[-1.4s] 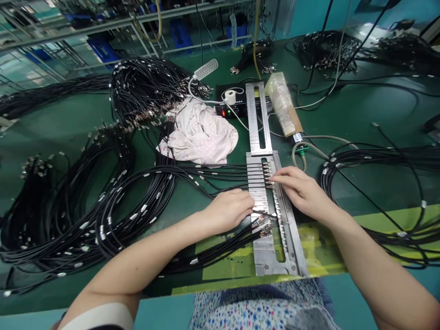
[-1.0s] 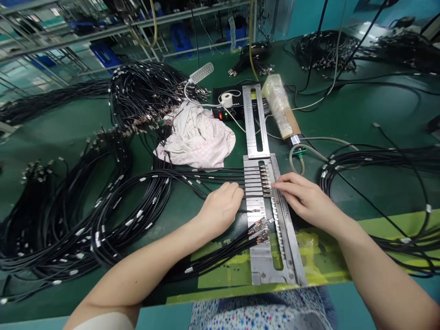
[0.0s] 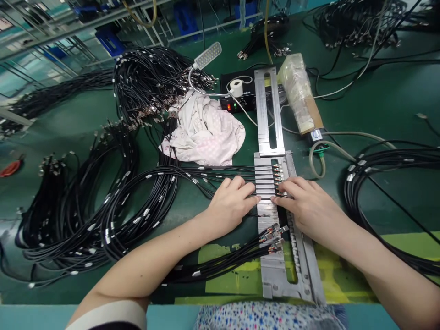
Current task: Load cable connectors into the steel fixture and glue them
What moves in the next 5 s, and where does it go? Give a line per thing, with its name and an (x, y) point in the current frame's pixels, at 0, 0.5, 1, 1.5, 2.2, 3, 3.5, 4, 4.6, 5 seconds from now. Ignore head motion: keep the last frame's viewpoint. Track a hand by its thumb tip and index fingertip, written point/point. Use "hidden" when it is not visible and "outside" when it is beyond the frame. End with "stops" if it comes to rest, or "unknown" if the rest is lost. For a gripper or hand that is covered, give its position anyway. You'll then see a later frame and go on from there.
black cable with metal connector: hidden (242, 222) (262, 202) (263, 204) (265, 204) (264, 204) (256, 206) hidden hidden hidden
black cable with metal connector: hidden hidden hidden hidden hidden hidden (250, 246) (249, 237) (269, 210) (275, 211)
left hand: (249, 200)/(258, 198) (237, 218)/(234, 216) (255, 200)/(256, 203) (259, 202)/(257, 207) (261, 200)/(258, 209) (249, 211)/(259, 203) (242, 246)/(240, 253) (242, 238)/(246, 239) (263, 208)/(259, 212) (260, 211)/(262, 214)
right hand: (296, 202)/(274, 200) (297, 199)/(277, 194) (313, 195)/(293, 188) (307, 201)/(287, 198) (304, 206)/(282, 205) (292, 210)/(279, 207) (303, 212)/(281, 207) (295, 245)/(272, 247) (331, 215)/(313, 222) (317, 214)/(299, 216)

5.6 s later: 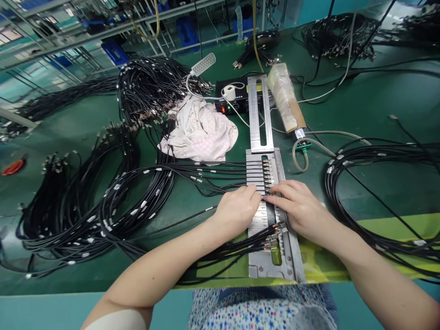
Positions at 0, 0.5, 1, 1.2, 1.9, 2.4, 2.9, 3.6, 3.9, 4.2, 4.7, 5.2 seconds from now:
black cable with metal connector: (261, 199) (254, 200) (244, 202) (244, 202) hidden hidden hidden hidden hidden hidden hidden hidden
black cable with metal connector: hidden hidden (250, 239) (250, 236) (250, 207) (252, 204) (256, 206) (246, 205) (246, 205) hidden hidden hidden
black cable with metal connector: hidden hidden hidden hidden hidden hidden hidden (251, 236) (251, 232) (248, 214) stops
left hand: (252, 199)/(254, 203) (241, 205)/(250, 199) (246, 247)/(242, 246) (244, 240)/(242, 245) (236, 210)/(236, 215) (233, 204)/(237, 208) (236, 208)/(252, 205) (244, 232)/(245, 227) (243, 235)/(240, 240) (237, 213)/(235, 217) (231, 212)/(235, 217) (237, 210)/(235, 214)
right hand: (288, 203)/(266, 201) (275, 205)/(264, 203) (286, 199)/(265, 197) (286, 200)/(267, 199) (289, 199)/(272, 199) (289, 202)/(273, 207) (288, 204)/(277, 210) (288, 202)/(265, 204) (288, 201)/(269, 199) (289, 201)/(270, 201) (290, 207)/(279, 216) (291, 209)/(282, 219)

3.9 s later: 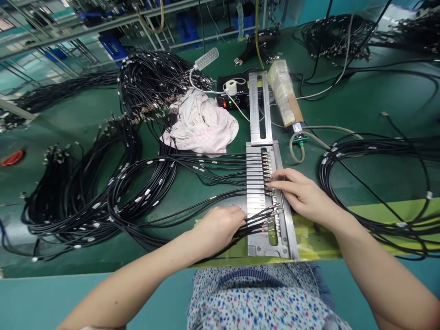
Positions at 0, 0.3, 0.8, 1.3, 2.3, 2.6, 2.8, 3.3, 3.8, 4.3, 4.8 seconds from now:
black cable with metal connector: (250, 217) (247, 201) (250, 198) (249, 199) (254, 197) (254, 196) (254, 198) (246, 199) hidden hidden hidden
black cable with metal connector: hidden hidden hidden hidden hidden hidden hidden (246, 213) (244, 204) (254, 203) (254, 204)
left hand: (243, 220)/(240, 225) (237, 200)/(235, 204) (231, 199)/(235, 204) (237, 196)/(235, 201) (236, 200)/(250, 198) (240, 204)/(251, 198) (240, 206)/(249, 199) (237, 214)/(237, 220) (227, 204)/(229, 213) (229, 206)/(248, 202) (240, 212)/(249, 204)
right hand: (285, 188)/(267, 187) (285, 188)/(268, 188) (286, 193)/(276, 202) (287, 195)/(279, 204) (284, 198)/(264, 199) (268, 201)/(263, 202) (272, 200)/(264, 202) (286, 191)/(269, 193) (287, 191)/(272, 193) (284, 202)/(264, 204) (278, 204)/(263, 205)

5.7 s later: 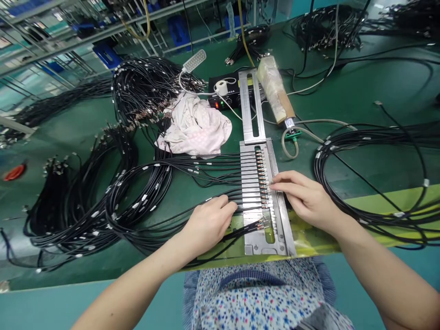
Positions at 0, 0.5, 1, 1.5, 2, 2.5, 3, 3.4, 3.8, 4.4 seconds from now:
black cable with metal connector: hidden hidden hidden (240, 228) (239, 211) (247, 214) (249, 213) (247, 213) (242, 214) hidden
left hand: (229, 211)/(230, 215) (231, 210)/(232, 216) (234, 216)/(246, 205) (232, 225)/(235, 222) (230, 212)/(233, 216) (237, 213)/(235, 222) (232, 218)/(245, 211) (237, 222)/(241, 218) (238, 235)/(236, 240) (243, 225)/(250, 225)
right hand: (288, 189)/(270, 189) (286, 193)/(268, 194) (272, 206)/(260, 208) (280, 206)/(259, 207) (285, 201)/(268, 202) (288, 202)/(269, 202) (269, 216)/(260, 213) (272, 210)/(259, 212) (285, 207)/(265, 209) (290, 231)/(268, 215)

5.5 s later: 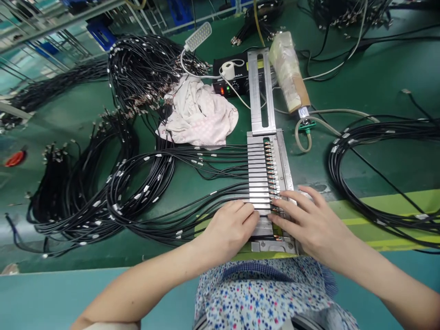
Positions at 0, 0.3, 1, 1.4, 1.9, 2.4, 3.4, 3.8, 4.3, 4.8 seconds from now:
black cable with metal connector: (262, 215) (258, 214) (250, 217) hidden hidden hidden hidden hidden hidden hidden
black cable with metal connector: (257, 237) (257, 237) (252, 229) (252, 221) (255, 221) (259, 221) (252, 222) hidden hidden hidden
black cable with metal connector: (257, 239) (257, 239) (257, 239) (257, 239) (257, 239) (257, 239) (252, 228) stops
left hand: (251, 219)/(256, 218) (246, 227)/(254, 217) (244, 228)/(243, 235) (242, 217)/(239, 224) (246, 222)/(246, 227) (242, 229)/(256, 219) (237, 228)/(235, 238) (232, 225)/(235, 235) (231, 229)/(236, 240) (240, 229)/(244, 230)
right hand: (291, 219)/(271, 217) (279, 227)/(266, 221) (301, 218)/(282, 214) (304, 217)/(286, 212) (292, 222)/(272, 224) (278, 224)/(270, 223) (313, 228)/(293, 223) (313, 228)/(291, 224) (297, 228)/(274, 227) (292, 229)/(271, 229)

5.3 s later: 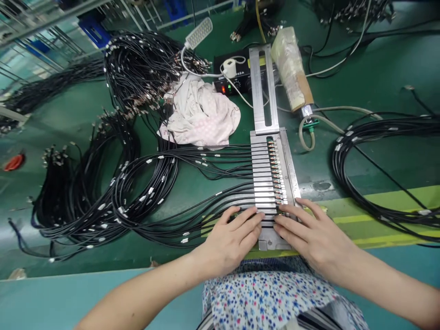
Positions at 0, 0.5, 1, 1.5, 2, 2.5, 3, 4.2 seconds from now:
slotted steel cover plate: (264, 89) (263, 91) (273, 137) (287, 202) (282, 200) stops
glue syringe with green cap: (307, 112) (307, 112) (307, 112) (307, 112) (307, 112) (346, 70) hidden (435, 94)
tape-wrapped cardboard syringe sleeve: (291, 69) (291, 69) (291, 69) (291, 69) (291, 69) (271, 62) (204, 118) (227, 105)
left hand: (249, 239)/(261, 229) (258, 247)/(265, 229) (258, 251)/(267, 232) (260, 201)/(292, 197) (280, 138)/(302, 131) (302, 82)/(315, 62) (233, 138)/(231, 96) (247, 137)/(250, 120)
right hand: (289, 236)/(273, 231) (268, 106)/(265, 95) unknown

